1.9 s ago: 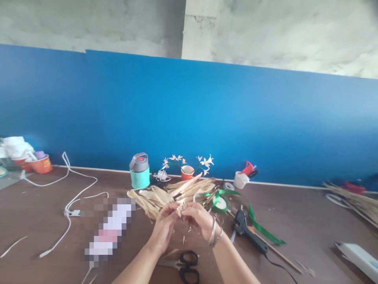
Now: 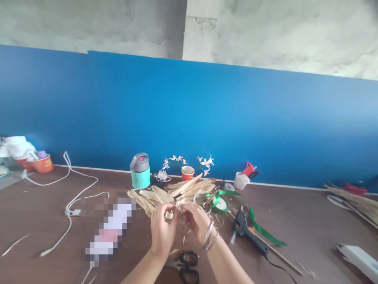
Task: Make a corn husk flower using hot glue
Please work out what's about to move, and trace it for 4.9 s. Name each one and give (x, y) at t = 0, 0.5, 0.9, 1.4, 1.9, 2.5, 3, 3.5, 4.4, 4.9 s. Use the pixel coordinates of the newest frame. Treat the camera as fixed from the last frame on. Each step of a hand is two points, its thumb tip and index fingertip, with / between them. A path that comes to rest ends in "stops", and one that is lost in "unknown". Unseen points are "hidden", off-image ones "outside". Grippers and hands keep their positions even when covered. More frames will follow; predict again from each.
left hand: (176, 210)/(174, 209) (175, 209)/(175, 210) (174, 210)/(174, 210) (174, 209)/(175, 207) (181, 217)/(183, 218) (172, 207)/(173, 209) (172, 208)/(173, 209) (173, 208)/(175, 210) (175, 209)/(176, 211) (180, 210)/(180, 213)
right hand: (181, 207)/(184, 209) (181, 206)/(183, 209) (179, 207)/(181, 209) (180, 207)/(180, 210) (182, 208)/(186, 214) (179, 206)/(181, 216) (177, 212)/(179, 216) (177, 210)/(178, 213) (177, 211)/(182, 216) (183, 205)/(185, 210)

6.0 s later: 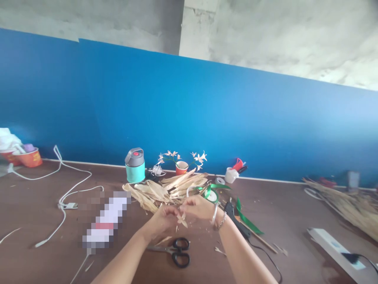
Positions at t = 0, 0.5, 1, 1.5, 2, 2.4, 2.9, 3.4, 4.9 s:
small corn husk flower: (181, 219) (182, 209) (177, 203) (175, 201) (175, 202) (175, 199) (175, 199) (175, 203) (178, 203)
black hot glue gun: (232, 216) (232, 216) (232, 216) (232, 216) (229, 215) (230, 212) (198, 212) (192, 222) (193, 221)
small corn husk petal: hidden hidden hidden (192, 234) (184, 222) (184, 222) (184, 222) hidden hidden
left hand: (186, 224)/(182, 223) (179, 210)/(181, 212) (177, 205)/(176, 208) (177, 203)/(176, 205) (178, 204)/(177, 205) (176, 204)/(176, 204) (176, 203)/(176, 206) (175, 204)/(177, 208) (178, 207)/(176, 212)

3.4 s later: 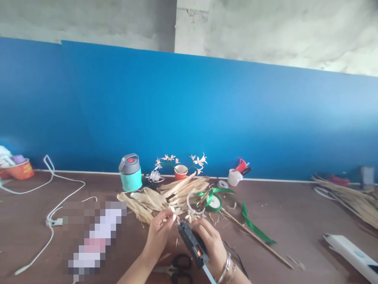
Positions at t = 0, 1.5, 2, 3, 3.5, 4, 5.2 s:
right hand: (190, 245)/(189, 236) (189, 240)/(191, 236) (189, 240)/(190, 236) (190, 238)/(192, 236) stops

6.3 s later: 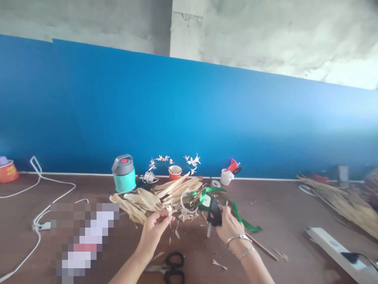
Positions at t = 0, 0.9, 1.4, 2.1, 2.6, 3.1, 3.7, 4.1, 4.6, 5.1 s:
black hot glue gun: (215, 213) (225, 222) stops
small corn husk petal: (177, 234) (177, 234) (176, 232) (174, 210) (172, 211) (172, 211) hidden hidden hidden hidden
left hand: (172, 215)/(170, 215) (169, 212)/(168, 213) (169, 213)/(168, 215) (171, 213)/(170, 220) (174, 216)/(172, 223) (174, 217)/(173, 222) (175, 218)/(172, 220) (174, 217)/(172, 221) (172, 218)/(172, 224) (169, 217)/(170, 219)
right hand: (221, 225)/(220, 215) (180, 234)/(175, 231) (182, 237)/(173, 233) (179, 212)/(173, 207) (179, 214)/(171, 204) (179, 215)/(171, 206) (178, 214)/(171, 207) (177, 215)/(170, 207) (176, 216)/(168, 209) (179, 211)/(175, 206)

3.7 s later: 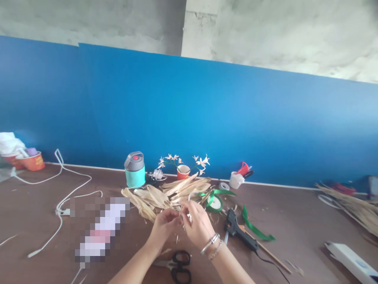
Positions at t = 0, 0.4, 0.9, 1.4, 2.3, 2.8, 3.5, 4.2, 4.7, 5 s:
small corn husk flower: (179, 211) (179, 211) (178, 212) (177, 212) (178, 216) (182, 213) (186, 203) (178, 215) (180, 217) (180, 218)
right hand: (186, 214)/(179, 205) (185, 215)/(178, 206) (183, 215)/(176, 208) (187, 210)/(183, 205) (182, 218)/(184, 223) (184, 213)/(187, 218) (188, 206)/(191, 211) (181, 217)/(184, 222) (184, 219)/(186, 224) (184, 220)/(185, 224)

